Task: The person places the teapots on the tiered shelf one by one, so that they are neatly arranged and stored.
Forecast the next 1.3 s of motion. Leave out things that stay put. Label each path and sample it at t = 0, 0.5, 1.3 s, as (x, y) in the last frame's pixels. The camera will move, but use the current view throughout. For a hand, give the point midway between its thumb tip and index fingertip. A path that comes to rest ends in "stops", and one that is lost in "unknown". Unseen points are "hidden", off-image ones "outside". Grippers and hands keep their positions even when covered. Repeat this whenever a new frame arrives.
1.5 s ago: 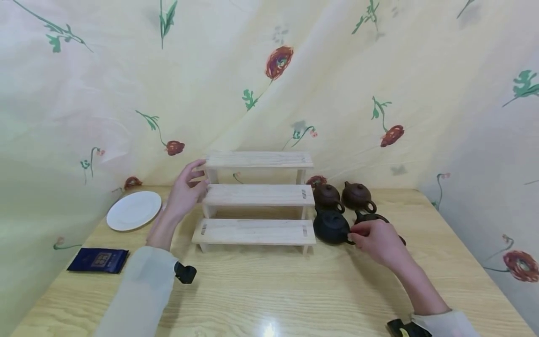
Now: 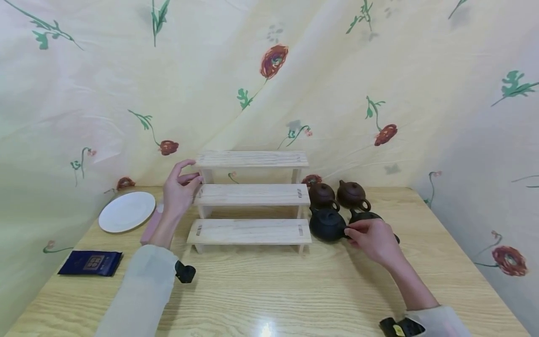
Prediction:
black clay teapot: (327, 225) (334, 216) (326, 193)
right hand: (355, 231) (363, 221) (362, 196)

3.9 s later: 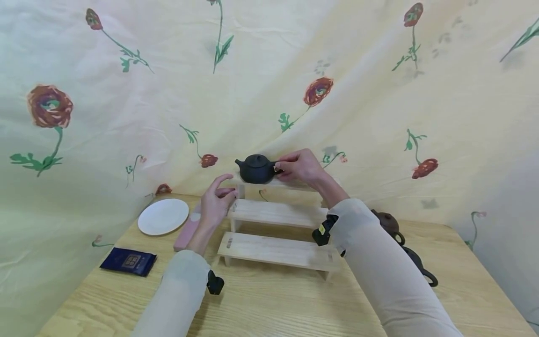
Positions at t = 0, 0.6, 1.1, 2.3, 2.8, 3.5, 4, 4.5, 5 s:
right hand: (284, 165) (297, 162) (331, 175) (415, 238) (443, 263) (442, 277) (441, 279) (441, 279) (445, 276)

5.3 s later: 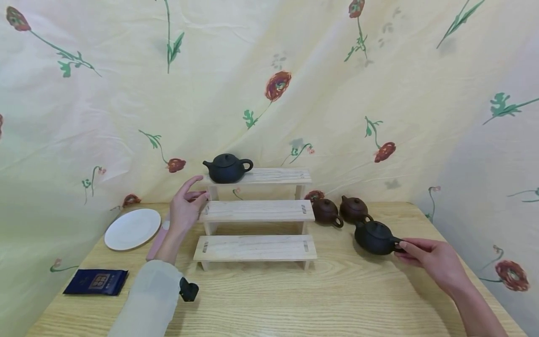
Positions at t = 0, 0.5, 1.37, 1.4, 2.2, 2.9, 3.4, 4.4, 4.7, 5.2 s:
black clay teapot: (374, 238) (367, 223) (340, 190) (339, 189) (304, 167) (284, 169) (278, 169) stops
left hand: (214, 184) (214, 184) (214, 185) (214, 185) (214, 185) (214, 185) (214, 185) (214, 185) (211, 183) (205, 206)
right hand: (407, 246) (402, 228) (377, 190) (376, 189) (339, 164) (316, 163) (309, 163) (309, 163) (314, 161) (344, 180)

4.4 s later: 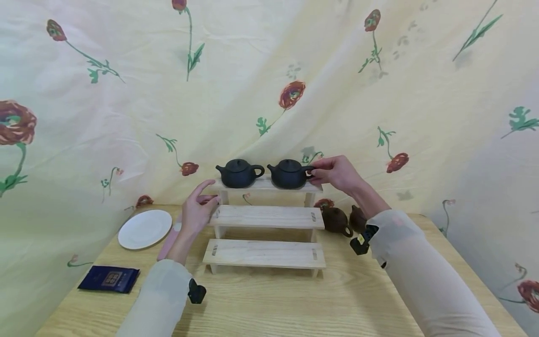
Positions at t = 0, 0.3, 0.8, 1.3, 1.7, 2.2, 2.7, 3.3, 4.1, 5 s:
brown clay teapot: (335, 220) (335, 220) (335, 220) (335, 220) (335, 220) (335, 220) (335, 220) (335, 220) (343, 213) (346, 212)
left hand: (226, 188) (223, 187) (217, 210) (222, 222) stops
right hand: (320, 170) (325, 169) (355, 189) (365, 217) (363, 224) (361, 227) (359, 231) (358, 231) (367, 222) (378, 218)

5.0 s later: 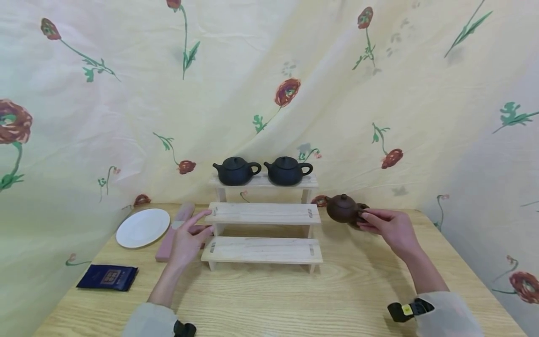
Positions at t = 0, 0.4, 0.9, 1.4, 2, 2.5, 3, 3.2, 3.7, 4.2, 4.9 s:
brown clay teapot: (342, 208) (345, 207) (344, 206) (333, 206) (310, 206) (287, 205) (268, 205) (262, 203) (253, 203) (242, 204) (233, 205)
right hand: (373, 213) (377, 211) (376, 211) (364, 209) (342, 207) (319, 203) (300, 204) (294, 202) (283, 201) (271, 202) (260, 202)

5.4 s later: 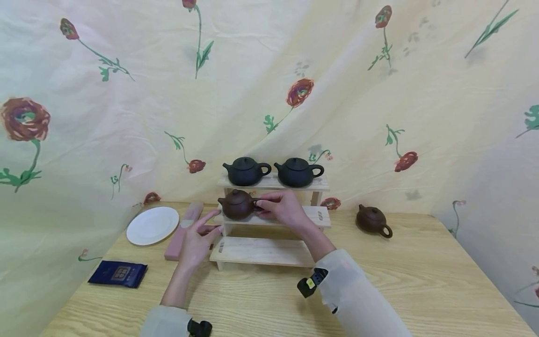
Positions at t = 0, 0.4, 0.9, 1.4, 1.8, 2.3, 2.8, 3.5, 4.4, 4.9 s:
right hand: (265, 202) (266, 204) (266, 207) (265, 207) (264, 206) (264, 206) (265, 206) (265, 207) (314, 202) (372, 210)

